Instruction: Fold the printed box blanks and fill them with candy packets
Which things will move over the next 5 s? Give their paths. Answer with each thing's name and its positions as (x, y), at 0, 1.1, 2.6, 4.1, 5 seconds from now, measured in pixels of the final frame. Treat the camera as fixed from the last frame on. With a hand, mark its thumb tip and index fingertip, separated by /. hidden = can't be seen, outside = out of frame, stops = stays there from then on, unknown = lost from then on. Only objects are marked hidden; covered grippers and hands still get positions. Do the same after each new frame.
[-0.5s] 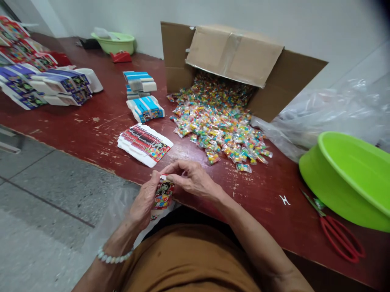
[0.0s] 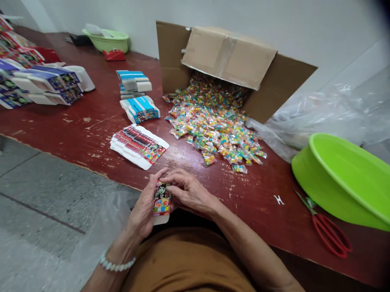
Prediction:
red printed candy box: (161, 201) (165, 214) (161, 212) (157, 201) (164, 198)
clear candy packet: (208, 159) (173, 192) hidden hidden hidden
left hand: (162, 173)/(168, 169) (172, 219)/(172, 203) (164, 183)/(172, 183) (174, 196)/(172, 196) (163, 182)/(161, 182)
right hand: (166, 187)/(158, 185) (169, 190)/(173, 188) (163, 205)/(163, 205) (166, 191)/(161, 173) (164, 174)/(170, 179)

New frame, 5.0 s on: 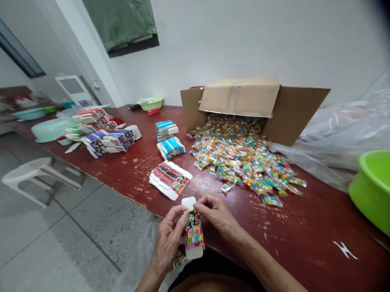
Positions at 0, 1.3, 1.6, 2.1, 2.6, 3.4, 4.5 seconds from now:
red printed candy box: (193, 230) (191, 231) (193, 229) (195, 231) (179, 274) (192, 241) (191, 242)
left hand: (191, 213)/(190, 213) (189, 206)/(196, 203) (189, 205)/(198, 202) (194, 212)/(195, 205) (180, 280)/(181, 269) (202, 242)/(200, 224) (184, 212)/(202, 211)
right hand: (192, 206)/(198, 211) (194, 215)/(196, 221) (196, 212)/(196, 216) (200, 209)/(194, 207) (225, 193)/(221, 193) (194, 220)/(197, 225) (190, 228)/(198, 232)

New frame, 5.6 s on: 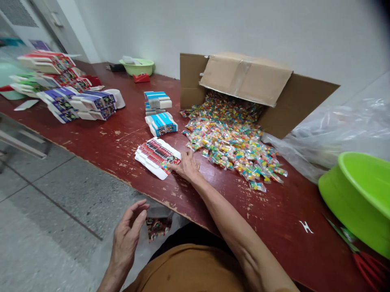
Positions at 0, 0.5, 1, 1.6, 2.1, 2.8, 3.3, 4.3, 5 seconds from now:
red printed candy box: (163, 154) (178, 205) (181, 209) (187, 203) (183, 214) (181, 212) (186, 212) (180, 243) (185, 226)
clear candy packet: (257, 187) (257, 187) (257, 187) (257, 187) (257, 187) (257, 187) (257, 187) (250, 184) (194, 199)
left hand: (146, 208)/(144, 202) (173, 200)/(183, 196) (200, 212)/(195, 210) (192, 202)/(177, 186) (187, 197)/(179, 190) (179, 188)/(195, 202) (186, 190)/(195, 195) (182, 238)/(177, 233) (196, 227)/(192, 207)
right hand: (169, 165)/(180, 156) (190, 182)/(190, 181) (193, 202)/(186, 186) (191, 193)/(192, 185) (189, 197)/(191, 191) (185, 193)/(184, 195) (189, 196)/(188, 200) (244, 186)/(247, 180) (200, 197)/(198, 191)

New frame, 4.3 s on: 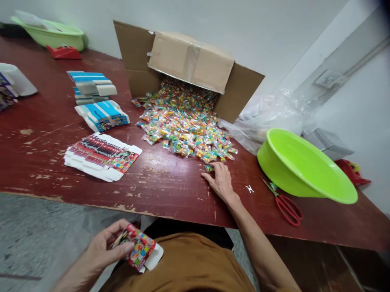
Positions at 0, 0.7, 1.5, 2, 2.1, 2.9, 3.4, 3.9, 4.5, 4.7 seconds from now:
red printed candy box: (140, 247) (142, 229) (139, 230) (140, 234) (138, 234) (129, 238) hidden hidden hidden hidden
red printed candy box: (111, 153) (111, 153) (111, 153) (111, 153) (111, 153) (111, 153) (111, 153) (134, 201) (128, 215) (135, 201)
clear candy packet: (210, 168) (146, 200) hidden hidden hidden hidden hidden hidden hidden hidden
left hand: (140, 242)/(137, 238) (154, 225)/(150, 206) (144, 210)/(145, 195) (142, 201)/(149, 190) (134, 197)/(149, 189) (135, 207)/(139, 192) (92, 228)/(93, 219) (118, 206)/(134, 196) (149, 208)/(147, 208) (146, 202)/(140, 195)
right hand: (205, 171)/(208, 165) (155, 193)/(152, 188) (150, 207)/(147, 214) (143, 214)/(145, 215) (142, 216)/(143, 219) (136, 222)/(133, 222) (124, 164)/(136, 152) (139, 176)/(145, 172) (133, 198)/(133, 194) (140, 188)/(144, 193)

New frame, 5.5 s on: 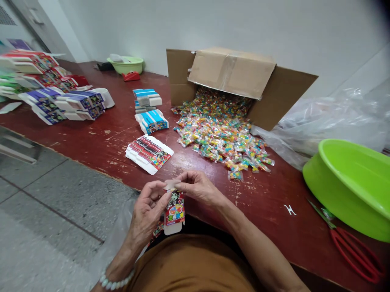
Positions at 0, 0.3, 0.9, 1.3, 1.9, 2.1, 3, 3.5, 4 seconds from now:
red printed candy box: (174, 208) (168, 208) (169, 208) (182, 209) (155, 239) (175, 215) (177, 212) (170, 214) (169, 213)
clear candy packet: (235, 174) (235, 174) (235, 174) (235, 174) (217, 181) (193, 193) hidden hidden hidden
left hand: (174, 192)/(164, 187) (168, 187)/(176, 185) (166, 183)/(179, 181) (184, 195)/(184, 190) (162, 239)/(165, 232) (182, 218)/(181, 207) (178, 195)/(185, 195) (171, 184)/(182, 187) (163, 186)/(185, 188)
right hand: (171, 187)/(175, 183) (172, 189)/(174, 194) (173, 190)/(171, 196) (208, 182)/(206, 174) (215, 173)/(212, 174) (191, 182)/(188, 181) (180, 195)/(177, 185) (176, 199)/(174, 204) (173, 197)/(170, 199)

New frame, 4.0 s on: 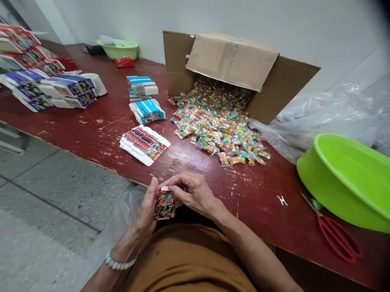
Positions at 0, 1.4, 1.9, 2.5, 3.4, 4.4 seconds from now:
red printed candy box: (150, 142) (150, 142) (150, 143) (167, 200) (167, 184) (170, 187)
left hand: (158, 176)/(181, 179) (145, 189)/(152, 185) (129, 184)/(125, 174) (176, 196)/(182, 205) (184, 192)/(178, 193) (168, 175)/(168, 174)
right hand: (168, 188)/(165, 190) (160, 160)/(161, 154) (164, 146)/(169, 145) (172, 172)/(173, 171) (170, 179)/(175, 184) (173, 171)/(176, 174)

